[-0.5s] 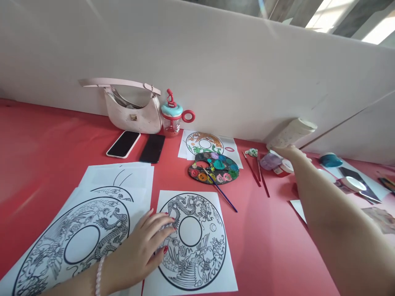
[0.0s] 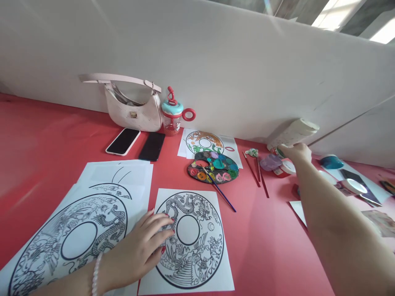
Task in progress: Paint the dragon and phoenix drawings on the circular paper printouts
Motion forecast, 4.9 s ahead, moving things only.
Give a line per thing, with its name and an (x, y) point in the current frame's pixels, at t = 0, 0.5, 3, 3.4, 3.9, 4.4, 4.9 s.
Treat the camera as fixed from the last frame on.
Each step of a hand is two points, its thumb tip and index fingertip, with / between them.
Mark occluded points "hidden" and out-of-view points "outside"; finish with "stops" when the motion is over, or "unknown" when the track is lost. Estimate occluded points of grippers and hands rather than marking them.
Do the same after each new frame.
green paint jar: (281, 152) (248, 166) (186, 287) (204, 218) (190, 251) (172, 275) (189, 261)
clear jar lid: hidden (257, 162) (197, 264) (210, 209) (203, 252) outside (252, 201)
white inner jar seal with green paint: hidden hidden hidden hidden hidden (183, 267) (194, 253)
left hand: (156, 243)/(174, 235) (162, 256)/(180, 231) (208, 274)/(203, 272) (210, 237)/(209, 213) outside/(203, 253) outside/(191, 271) outside/(213, 258)
right hand: (278, 142)/(289, 147) (256, 158)/(245, 156) outside/(177, 250) (198, 222)/(206, 198) outside/(187, 231) outside/(186, 260) (248, 230)/(260, 184)

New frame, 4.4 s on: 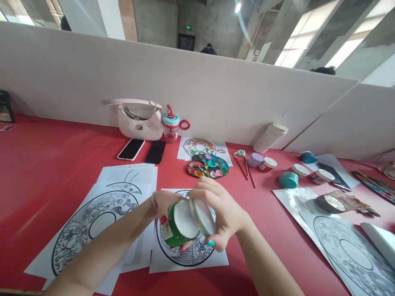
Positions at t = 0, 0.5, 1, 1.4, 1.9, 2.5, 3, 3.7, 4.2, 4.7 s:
green paint jar: (179, 224) (189, 208) (194, 196) (196, 200) (195, 197) (194, 198) (195, 200) (195, 199) (197, 191) (189, 180)
clear jar lid: (203, 216) (226, 173) (220, 185) (208, 196) (202, 192) (203, 193) (202, 195) (205, 191) (221, 177) (219, 168)
white inner jar seal with green paint: (186, 219) (191, 204) (199, 193) (200, 198) hidden hidden hidden (200, 197) (199, 189) (190, 168)
left hand: (166, 240)/(192, 226) (177, 241)/(204, 209) (200, 217)/(198, 199) (198, 223)/(194, 202) (199, 216)/(197, 199) (200, 219)/(198, 199) (201, 222)/(197, 202) (199, 221)/(201, 196) (206, 218)/(205, 178) (191, 183)/(205, 173)
right hand: (204, 249)/(187, 202) (224, 189)/(232, 163) (214, 200)/(221, 173) (210, 212)/(205, 184) (211, 207)/(198, 183) (213, 206)/(198, 185) (211, 209)/(198, 185) (210, 206)/(202, 181) (234, 184)/(214, 161) (222, 183)/(225, 157)

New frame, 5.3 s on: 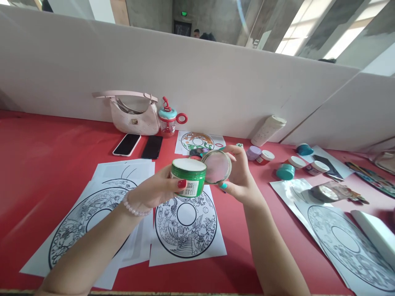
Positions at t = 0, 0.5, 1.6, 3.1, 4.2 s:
green paint jar: (188, 178) (194, 180) (192, 181) (196, 181) (198, 181)
clear jar lid: (215, 167) (207, 168) (198, 175) (202, 177) (224, 182)
white inner jar seal with green paint: (189, 164) (196, 171) hidden hidden (201, 179)
left hand: (191, 183)/(202, 170) (203, 192)/(207, 175) (199, 197)/(201, 172) (203, 198)/(201, 168) (204, 195)/(200, 170)
right hand: (217, 184)/(218, 153) (216, 175)/(199, 158) (200, 183)/(193, 173) (205, 176)/(198, 172) (231, 186)/(223, 171)

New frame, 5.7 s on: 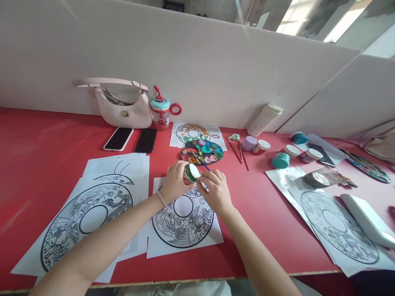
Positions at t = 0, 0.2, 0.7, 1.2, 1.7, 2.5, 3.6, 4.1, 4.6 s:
white inner jar seal with green paint: (194, 171) (194, 171) (194, 171) (194, 171) (194, 171) (205, 174) (207, 176) (205, 179) (202, 178)
right hand: (199, 179)/(197, 181) (199, 179)/(197, 183) (201, 179)/(197, 183) (202, 179)/(198, 180) (200, 180)/(197, 182) (213, 177)/(208, 178) (218, 177)/(216, 179) (216, 179)/(213, 182) (214, 181)/(211, 182)

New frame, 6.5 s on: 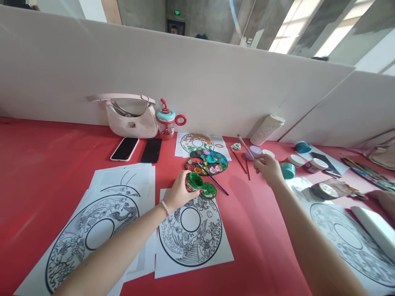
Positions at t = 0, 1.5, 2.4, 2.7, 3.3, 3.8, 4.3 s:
green paint jar: (194, 182) (197, 185) (197, 185) (197, 185) (198, 185) (199, 184) (201, 187)
red paintbrush: (250, 152) (244, 205) (251, 200) (247, 199) (249, 190) (237, 207) (226, 211)
left hand: (199, 190)/(193, 175) (201, 195)/(195, 179) (200, 195)/(195, 178) (200, 195)/(196, 178) (201, 195)/(199, 175) (200, 193)/(199, 173) (201, 196)/(202, 176)
right hand: (254, 160)/(253, 161) (253, 192)/(254, 213) (255, 183)/(253, 205) (250, 182)/(250, 204) (271, 182)/(257, 192) (236, 201)/(232, 212) (220, 198)/(231, 218)

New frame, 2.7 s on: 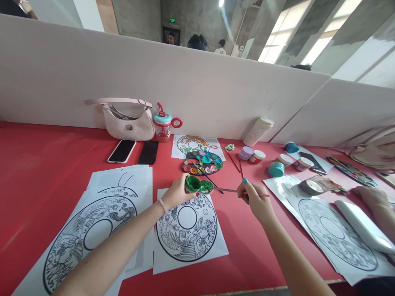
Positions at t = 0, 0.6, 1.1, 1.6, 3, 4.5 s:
red paintbrush: (236, 192) (238, 184) (225, 197) (216, 201) (220, 208) (224, 219)
right hand: (240, 178)/(241, 199) (258, 178)/(247, 187) (227, 195)/(224, 206) (213, 193)/(222, 211) (221, 203)/(223, 218) (229, 225)/(224, 227)

